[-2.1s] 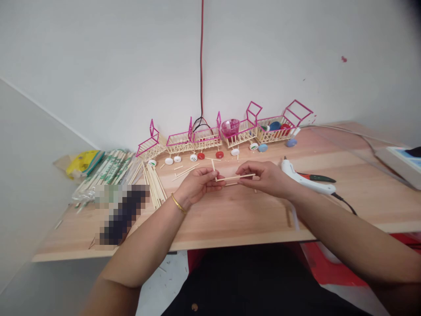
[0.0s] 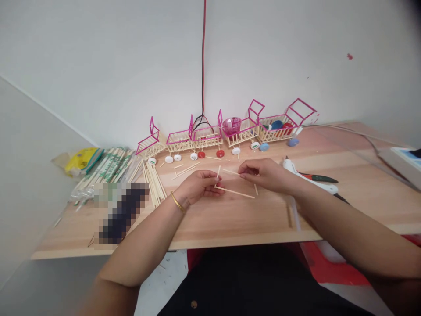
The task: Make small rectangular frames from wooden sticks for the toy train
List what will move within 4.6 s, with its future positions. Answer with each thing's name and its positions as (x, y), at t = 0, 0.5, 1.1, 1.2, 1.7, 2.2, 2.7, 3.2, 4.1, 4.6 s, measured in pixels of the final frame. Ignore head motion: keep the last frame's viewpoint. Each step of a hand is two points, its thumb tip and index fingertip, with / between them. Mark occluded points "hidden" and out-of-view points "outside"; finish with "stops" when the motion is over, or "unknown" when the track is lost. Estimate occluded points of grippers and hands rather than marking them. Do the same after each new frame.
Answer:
L-shaped wooden stick frame: (232, 191) (232, 193) (230, 191) (230, 191) (232, 183) (234, 182) (244, 193) (245, 195) stops
white hot glue gun: (300, 176) (300, 176) (300, 176) (300, 176) (300, 176) (290, 176) (279, 176) (270, 176) (267, 175) (267, 175)
left hand: (222, 180)/(220, 179) (222, 183)/(220, 180) (219, 179)/(217, 178) (219, 178)/(217, 177) (219, 175)/(217, 174) (220, 174)/(219, 174) (226, 180)/(228, 181) stops
right hand: (243, 175)/(242, 177) (240, 180)/(239, 182) (241, 180)/(239, 182) (240, 175)/(239, 177) (302, 169)/(299, 165) unknown

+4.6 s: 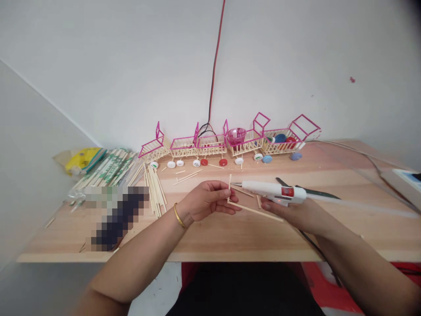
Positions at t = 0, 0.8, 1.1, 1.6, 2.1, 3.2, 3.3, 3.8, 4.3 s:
L-shaped wooden stick frame: (251, 210) (249, 212) (245, 199) (235, 199) (232, 203) (239, 211) (242, 209) (245, 202) (249, 204)
long wooden stick: (241, 191) (241, 191) (241, 191) (241, 191) (244, 188) (266, 172) (277, 172) (260, 181) (254, 182)
white hot glue gun: (277, 191) (274, 188) (295, 185) (307, 193) stops
left hand: (231, 192)/(233, 194) (231, 193)/(231, 194) (228, 188)/(226, 189) (222, 186)/(220, 186) (223, 190)/(221, 190) (233, 195)/(232, 193) stops
right hand: (260, 204)/(265, 205) (262, 199)/(270, 197) (291, 191)/(292, 185) (263, 187)/(261, 188) (251, 190)/(250, 192) (267, 177)/(261, 173) (272, 174)/(265, 173) (263, 181)/(256, 179) (258, 182)/(251, 179)

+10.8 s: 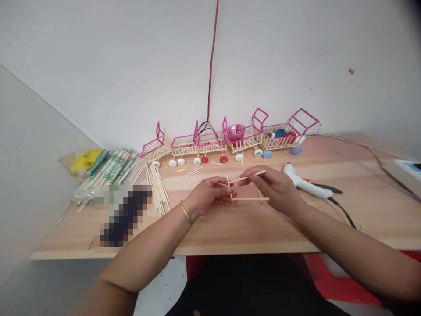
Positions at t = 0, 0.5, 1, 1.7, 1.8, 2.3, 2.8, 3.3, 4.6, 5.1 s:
L-shaped wooden stick frame: (247, 199) (249, 198) (249, 193) (231, 200) stops
long wooden stick: (247, 177) (248, 176) (247, 174) (233, 187) stops
short wooden stick: (260, 196) (260, 196) (260, 196) (260, 196) (260, 196) (260, 196) (260, 193) (259, 194) (252, 192) (249, 195)
left hand: (235, 190)/(231, 186) (234, 189)/(230, 184) (231, 188)/(227, 184) (223, 192)/(219, 190) (220, 192)/(218, 191) (212, 198)/(215, 195) (215, 197)/(219, 186) (213, 197)/(220, 186) (229, 191)/(228, 190) (230, 192)/(229, 192)
right hand: (252, 178)/(245, 176) (251, 179)/(246, 170) (251, 177)/(247, 164) (248, 181)/(243, 176) (248, 181)/(243, 178) (250, 182)/(247, 183) (255, 200)/(250, 190) (253, 202)/(248, 191) (254, 192)/(261, 199) (249, 195)/(258, 202)

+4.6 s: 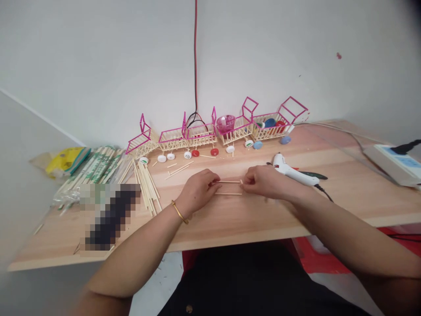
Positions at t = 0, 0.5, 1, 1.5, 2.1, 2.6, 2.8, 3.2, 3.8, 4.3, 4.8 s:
left hand: (220, 185)/(219, 184) (221, 185)/(220, 185) (221, 186)/(222, 187) (222, 189)/(224, 191) (202, 179)/(206, 175) (214, 187)/(219, 184) (219, 189)/(220, 190) (218, 190)/(220, 192) (212, 178)/(214, 175) (210, 178)/(212, 175) (218, 187)/(220, 185)
right hand: (245, 184)/(252, 190) (240, 187)/(249, 193) (242, 187)/(248, 193) (240, 187)/(248, 193) (246, 185)/(245, 185) (245, 187)/(238, 186) (242, 188)/(237, 190) (242, 188)/(238, 191) (245, 193)/(236, 178) (247, 187)/(240, 181) (246, 185)/(242, 183)

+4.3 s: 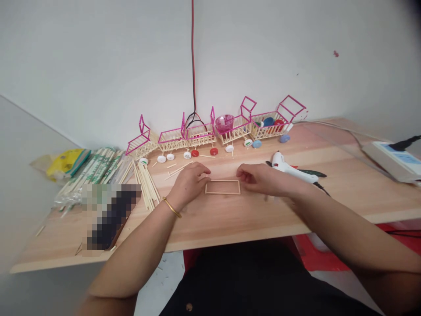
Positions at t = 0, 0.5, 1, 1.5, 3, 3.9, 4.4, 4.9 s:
left hand: (210, 178)/(212, 175) (217, 187)/(220, 184) (216, 186)/(219, 184) (220, 189)/(223, 187) stops
right hand: (246, 185)/(239, 180) (245, 184)/(241, 182) (243, 184)/(240, 181) (238, 186)/(239, 181) (244, 189)/(240, 192) (243, 187)/(240, 190) (241, 196)/(233, 179) (241, 194)/(233, 181)

